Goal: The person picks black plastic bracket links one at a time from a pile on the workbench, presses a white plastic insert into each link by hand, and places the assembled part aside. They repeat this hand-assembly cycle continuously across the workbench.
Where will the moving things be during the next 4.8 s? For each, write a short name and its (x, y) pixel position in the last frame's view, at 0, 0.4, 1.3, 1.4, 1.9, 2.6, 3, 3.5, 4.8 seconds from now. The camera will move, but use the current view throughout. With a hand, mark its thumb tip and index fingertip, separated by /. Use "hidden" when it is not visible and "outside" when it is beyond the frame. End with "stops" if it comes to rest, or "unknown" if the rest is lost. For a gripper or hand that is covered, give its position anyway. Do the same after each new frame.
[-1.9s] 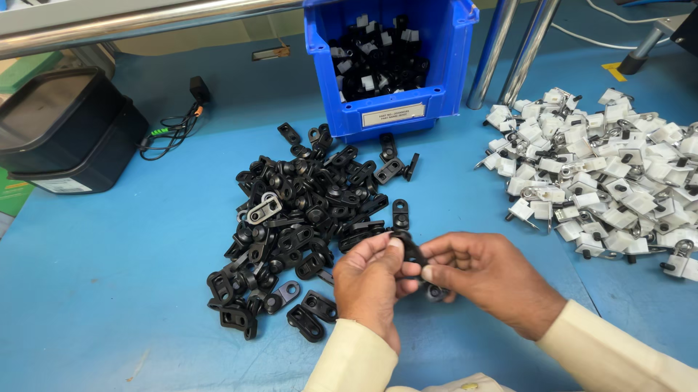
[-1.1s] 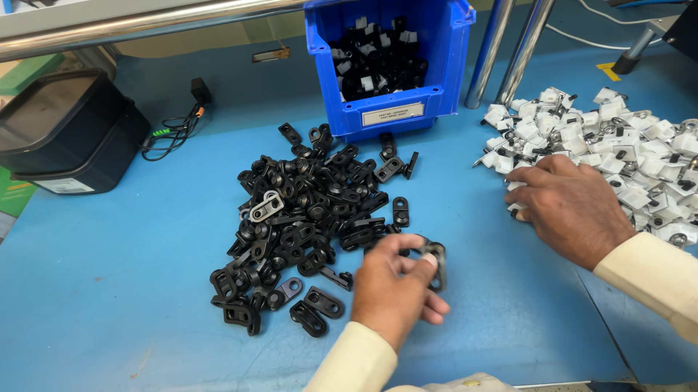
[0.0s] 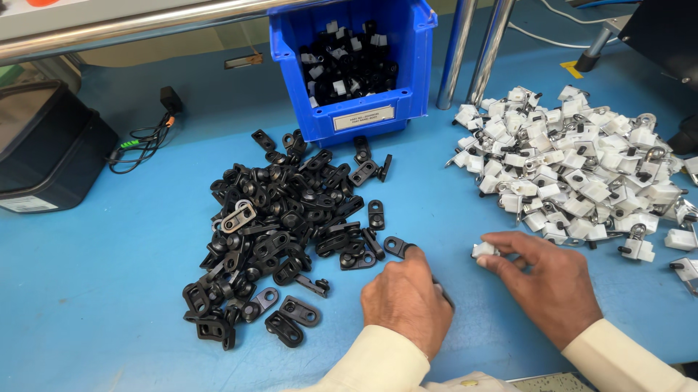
black plastic bracket link: (443, 294) (448, 288) (449, 279) (449, 280) (457, 282) (450, 281) (454, 278) (452, 277) (449, 273)
white plastic insert with metal tab: (484, 252) (478, 244) (457, 274) (458, 276) (453, 264) (453, 261) (454, 260) (456, 259) (445, 263)
left hand: (430, 291)/(414, 278) (437, 279)/(425, 282) (433, 267)/(440, 279) (435, 265)/(442, 278) (449, 271)/(436, 277) (442, 266)/(443, 284) (458, 272)/(448, 290) (460, 267)/(450, 286) (453, 277)/(441, 257)
right hand: (484, 263)/(488, 237) (478, 257)/(477, 239) (459, 287)/(454, 264) (459, 287)/(452, 264) (452, 276)/(447, 249) (450, 264)/(443, 246) (453, 259)/(453, 256) (451, 255)/(456, 264) (453, 256)/(457, 275)

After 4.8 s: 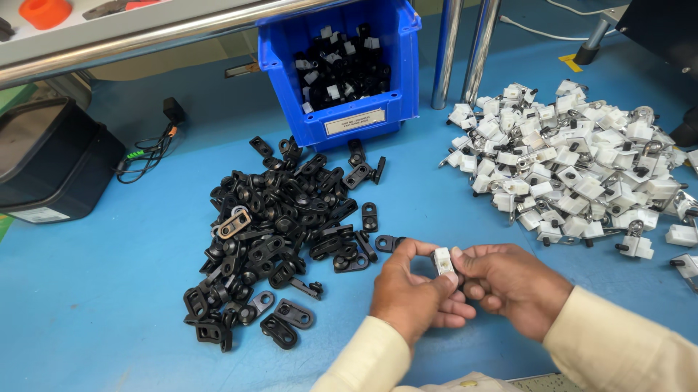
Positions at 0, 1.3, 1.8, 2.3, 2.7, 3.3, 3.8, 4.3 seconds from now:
black plastic bracket link: (450, 272) (441, 261) (440, 258) (443, 262) (453, 252) (458, 249) (456, 249) (450, 256)
white plastic insert with metal tab: (444, 262) (440, 257) (439, 256) (442, 260) (454, 252) (459, 248) (458, 248) (453, 259)
left hand: (453, 277)/(441, 256) (449, 270)/(434, 248) (452, 266)/(435, 250) (455, 268)/(435, 257) (437, 250)/(451, 260) (455, 252)/(454, 262) (457, 251)/(453, 258) (466, 258)/(465, 264)
right hand: (454, 256)/(459, 275) (456, 257)/(457, 279) (458, 259)/(455, 280) (460, 261)/(462, 275) (475, 231)/(466, 248) (472, 248)/(465, 264) (471, 243)/(467, 260) (473, 244)/(469, 256)

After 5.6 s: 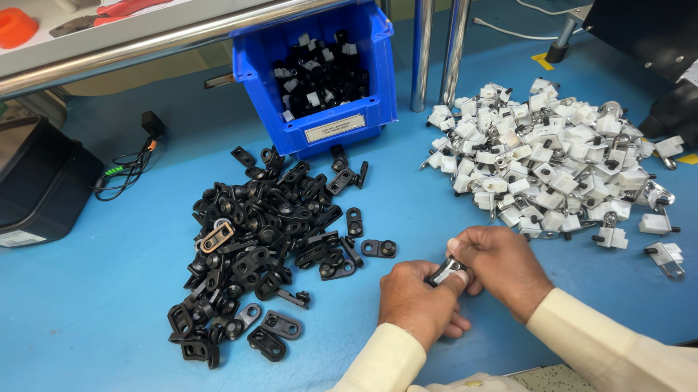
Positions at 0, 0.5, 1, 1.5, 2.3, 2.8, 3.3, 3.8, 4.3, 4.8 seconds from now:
black plastic bracket link: (442, 272) (451, 270) (449, 264) (437, 260) (380, 141) (356, 78) stops
black plastic bracket link: (378, 248) (378, 248) (378, 248) (378, 248) (378, 248) (386, 261) (384, 281) (391, 301) (391, 311) (415, 279)
white plastic insert with metal tab: (448, 273) (452, 269) (448, 261) (435, 256) (374, 140) (356, 77) stops
white plastic insert with metal tab: (435, 160) (435, 160) (435, 160) (435, 160) (435, 160) (435, 160) (437, 160) (428, 207) (443, 216) (437, 225)
left hand: (463, 273)/(454, 284) (452, 269)/(454, 285) (450, 277)/(439, 256) (439, 274)/(433, 256) (412, 299)/(403, 286) (384, 290)/(377, 259) (408, 284)/(396, 274) (403, 282)/(395, 285) (400, 295)/(386, 298) (414, 264)/(406, 275)
right hand: (449, 244)/(451, 263) (468, 283)/(453, 260) (467, 259)/(457, 250) (459, 250)/(446, 246) (414, 155)/(403, 134) (412, 264)/(398, 233) (449, 161)/(441, 151) (429, 210)/(437, 193) (443, 223)/(448, 201) (442, 234)/(445, 213)

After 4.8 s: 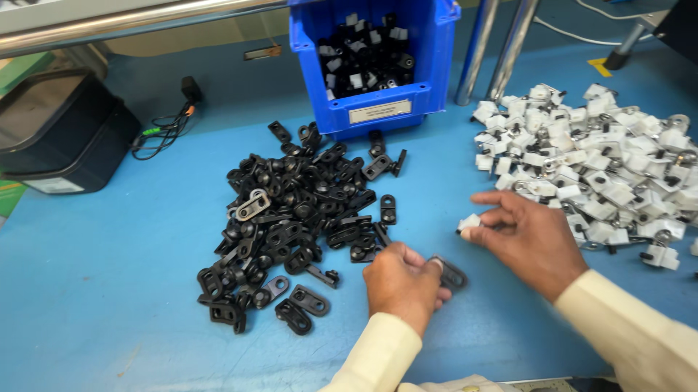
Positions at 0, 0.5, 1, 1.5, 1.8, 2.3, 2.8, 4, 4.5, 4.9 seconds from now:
black plastic bracket link: (448, 274) (462, 272) (464, 273) (466, 268) (463, 267) (459, 271) (457, 267) (459, 273) (443, 262) (446, 260)
white plastic insert with metal tab: (470, 224) (463, 256) (460, 262) (457, 253) (454, 250) (452, 251) (450, 252) (449, 261) (440, 257) (440, 255)
left hand: (437, 261)/(428, 271) (442, 266)/(432, 272) (435, 253)/(435, 267) (462, 268)/(438, 279) (465, 267)/(438, 277) (445, 257)/(440, 279) (463, 265)/(444, 282) (454, 274)/(441, 253) (444, 270)/(432, 254) (445, 265)/(430, 240)
right hand: (469, 234)/(474, 214) (458, 267)/(462, 243) (453, 274)/(450, 251) (455, 258)/(447, 243) (458, 252)/(446, 240) (453, 251)/(446, 234) (441, 246)/(448, 255) (450, 247)/(462, 274) (465, 278)/(454, 261) (458, 261)/(455, 276)

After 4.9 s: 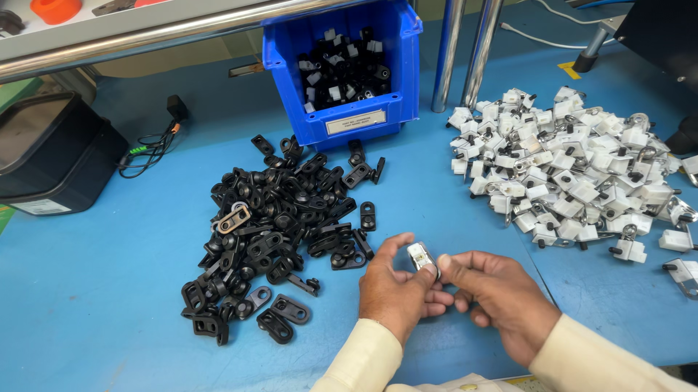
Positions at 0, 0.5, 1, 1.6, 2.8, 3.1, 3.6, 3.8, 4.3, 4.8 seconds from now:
black plastic bracket link: (425, 262) (438, 263) (444, 274) (444, 251) (443, 254) (445, 249) (445, 252) (446, 254) (445, 269) (445, 266)
white plastic insert with metal tab: (421, 258) (435, 259) (439, 271) (444, 251) (444, 252) (446, 248) (447, 251) (447, 254) (450, 273) (449, 266)
left hand: (431, 268)/(416, 244) (443, 270)/(426, 243) (439, 276)/(429, 270) (433, 250)/(442, 260) (445, 257)/(442, 260) (446, 254)/(448, 261) (450, 258)/(447, 263) (452, 259)/(444, 261) (458, 273)/(446, 271) (456, 269)/(445, 272)
right hand: (444, 264)/(443, 279) (451, 262)/(447, 274) (453, 265)/(450, 273) (458, 242)/(457, 258) (461, 239)/(454, 256) (455, 241)/(451, 256) (458, 237)/(456, 259) (458, 238)/(455, 256) (451, 253)/(453, 259) (459, 248)/(454, 252)

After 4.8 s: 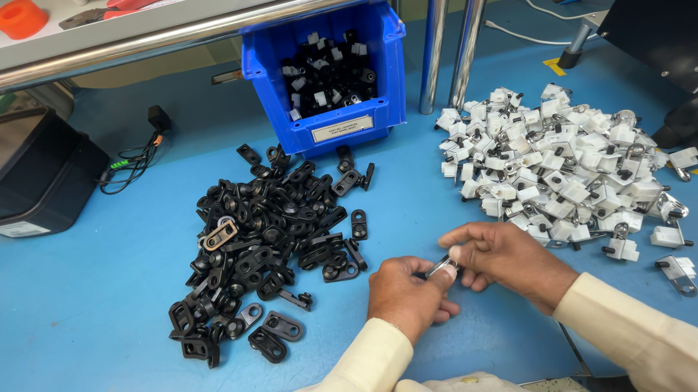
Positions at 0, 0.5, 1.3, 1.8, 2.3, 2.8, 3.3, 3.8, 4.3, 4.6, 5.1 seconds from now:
black plastic bracket link: (440, 268) (443, 261) (445, 257) (440, 250) (436, 254) (438, 255) (432, 255) (433, 252) (441, 249) (433, 249) (424, 264)
white plastic insert with metal tab: (444, 268) (443, 260) (446, 256) (441, 253) (437, 254) (441, 259) (437, 257) (434, 255) (438, 245) (432, 247) (425, 262)
left hand: (451, 271)/(440, 274) (441, 265)/(443, 272) (451, 263)/(447, 267) (451, 257)/(439, 261) (442, 258)/(436, 262) (451, 264)/(437, 265) (444, 262)/(437, 265) (446, 261)/(435, 263) (450, 266)/(433, 245) (431, 260)/(427, 247) (425, 275)/(421, 261)
right hand: (453, 249)/(448, 253) (465, 232)/(453, 249) (472, 233)/(466, 258) (463, 248)/(448, 253) (455, 250)/(452, 258) (453, 248)/(450, 254) (452, 249)/(450, 257) (457, 248)/(446, 254) (458, 252)/(447, 236) (450, 260)/(435, 236) (438, 258)/(427, 256)

